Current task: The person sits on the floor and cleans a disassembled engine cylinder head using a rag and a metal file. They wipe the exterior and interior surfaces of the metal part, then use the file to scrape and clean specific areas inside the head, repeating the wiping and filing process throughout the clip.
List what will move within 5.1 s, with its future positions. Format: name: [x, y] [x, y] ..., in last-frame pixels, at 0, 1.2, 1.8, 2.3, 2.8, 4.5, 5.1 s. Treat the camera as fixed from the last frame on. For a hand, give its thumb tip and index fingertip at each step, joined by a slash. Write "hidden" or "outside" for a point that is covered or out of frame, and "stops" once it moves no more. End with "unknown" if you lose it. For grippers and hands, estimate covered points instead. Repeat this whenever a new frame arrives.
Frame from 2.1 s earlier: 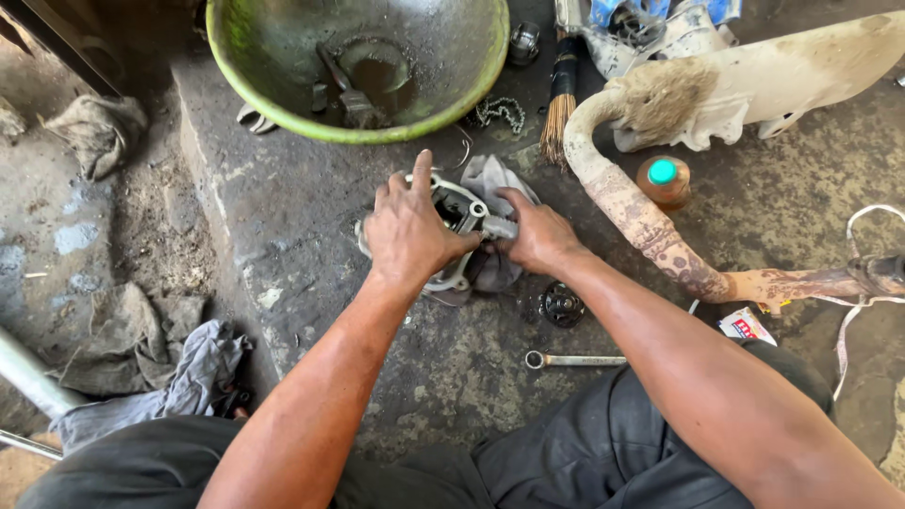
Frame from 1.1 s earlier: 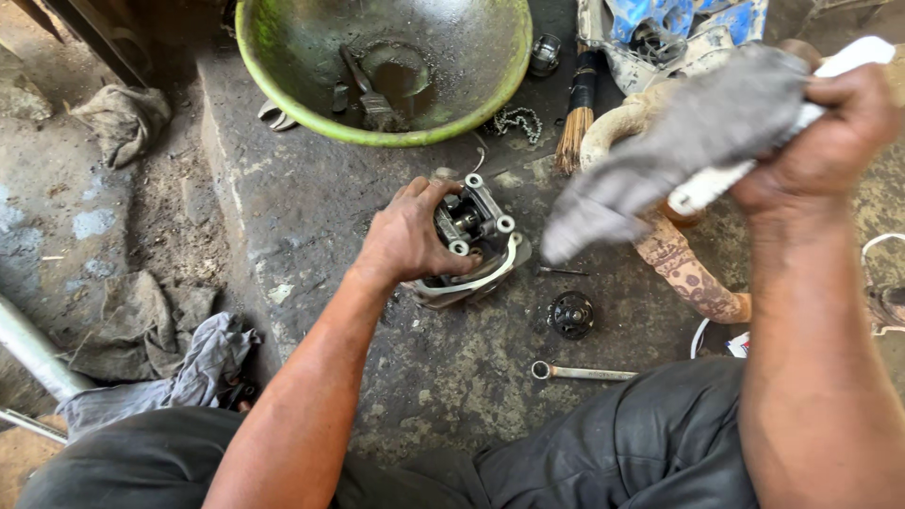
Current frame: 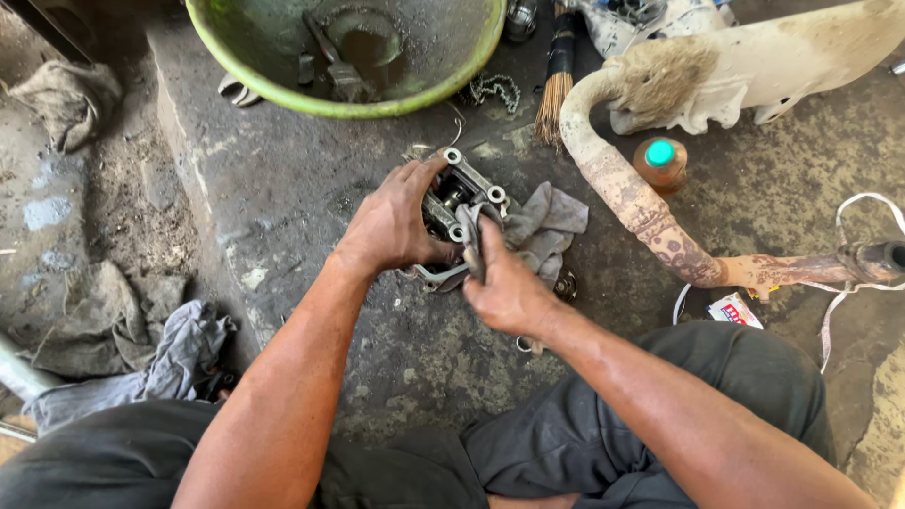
metal engine cylinder head: [450, 219] [446, 212] [439, 198] [438, 206] [440, 186] [433, 185] [436, 200]
grey rag: [537, 229] [526, 234] [532, 234] [513, 289] [548, 213] [561, 206] [509, 278]
flat metal file: [478, 247] [544, 268] [497, 284] [511, 242] [493, 258] [509, 217] [513, 242]
left hand: [455, 251]/[438, 156] [453, 247]/[436, 163] [452, 231]/[429, 157] [449, 238]/[422, 159] [457, 215]/[437, 134] [434, 209]/[426, 130] [460, 220]/[425, 150]
right hand: [474, 284]/[486, 216] [511, 264]/[486, 228] [489, 275]/[472, 247] [480, 258]/[481, 241] [466, 271]/[479, 229] [509, 253]/[496, 208] [476, 259]/[486, 227]

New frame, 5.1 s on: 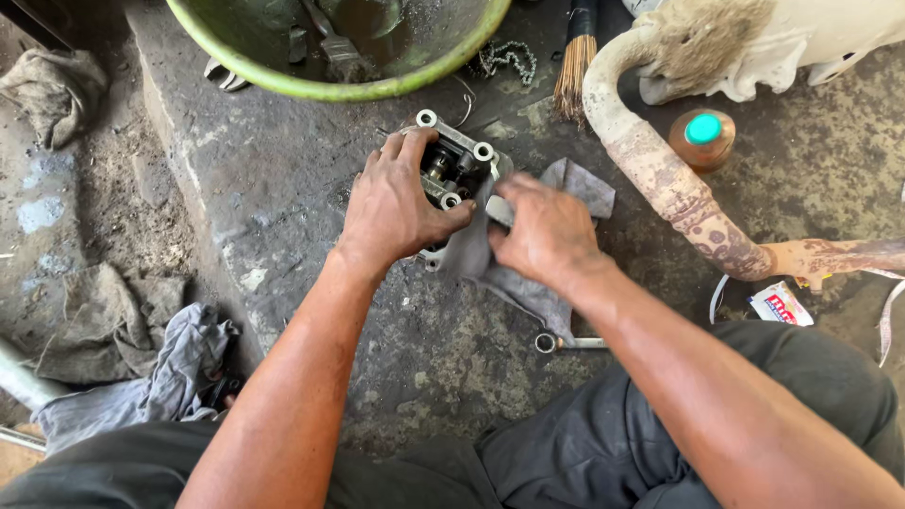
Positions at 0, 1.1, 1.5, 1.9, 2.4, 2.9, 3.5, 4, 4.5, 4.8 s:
grey rag: [526, 269] [536, 210] [529, 214] [537, 207] [530, 219] [466, 279] [502, 255] [507, 282] [492, 271] [483, 267]
flat metal file: [530, 229] hidden hidden hidden [502, 273] hidden hidden hidden [503, 195] [507, 187]
left hand: [469, 209]/[427, 128] [467, 206]/[425, 128] [445, 180]/[426, 130] [444, 179]/[425, 132] [443, 181]/[426, 134] [442, 181]/[427, 134] [468, 213]/[420, 128] [453, 204]/[408, 111] [447, 215]/[412, 111] [444, 206]/[410, 110]
right hand: [489, 250]/[499, 213] [461, 256]/[460, 252] [466, 230]/[470, 222] [464, 243]/[460, 215] [472, 245]/[467, 241] [449, 279]/[443, 272] [516, 188]/[509, 200] [510, 210]/[515, 224] [501, 190]/[494, 171] [498, 178]/[499, 166]

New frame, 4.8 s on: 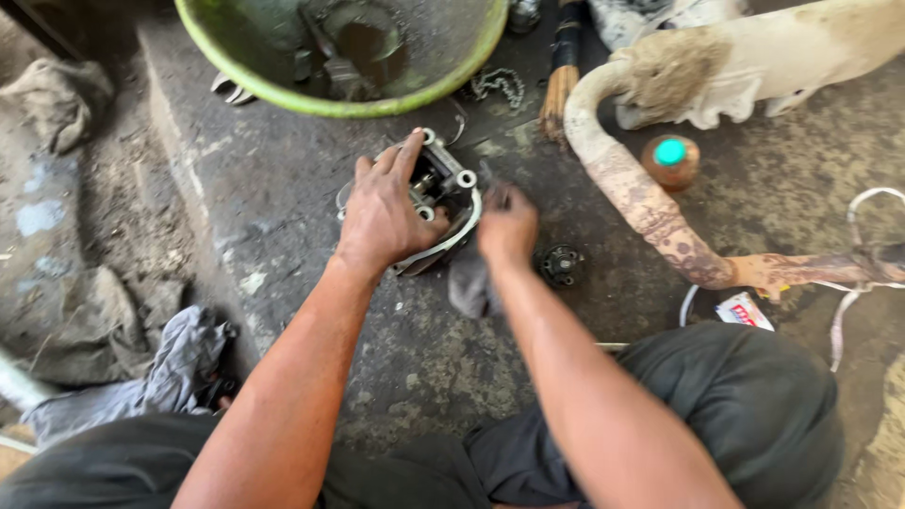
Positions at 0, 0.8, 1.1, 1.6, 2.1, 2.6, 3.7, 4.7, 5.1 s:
grey rag: [474, 280] [476, 201] [492, 250] [476, 348] [455, 307] [471, 341] stops
flat metal file: [498, 205] [480, 219] [537, 196] [536, 207] [536, 217] [535, 228] [546, 214] stops
left hand: [440, 219]/[411, 129] [436, 223]/[408, 129] [435, 225]/[410, 131] [437, 219]/[411, 127] [436, 222]/[411, 128] [460, 216]/[413, 135] [455, 222]/[420, 152] stops
right hand: [490, 196]/[491, 185] [475, 221]/[477, 211] [504, 217]/[506, 197] [489, 272]/[484, 268] [468, 300]/[465, 264] [518, 223]/[504, 204] [502, 204]/[499, 196] [503, 210]/[498, 197] [508, 203]/[502, 197]

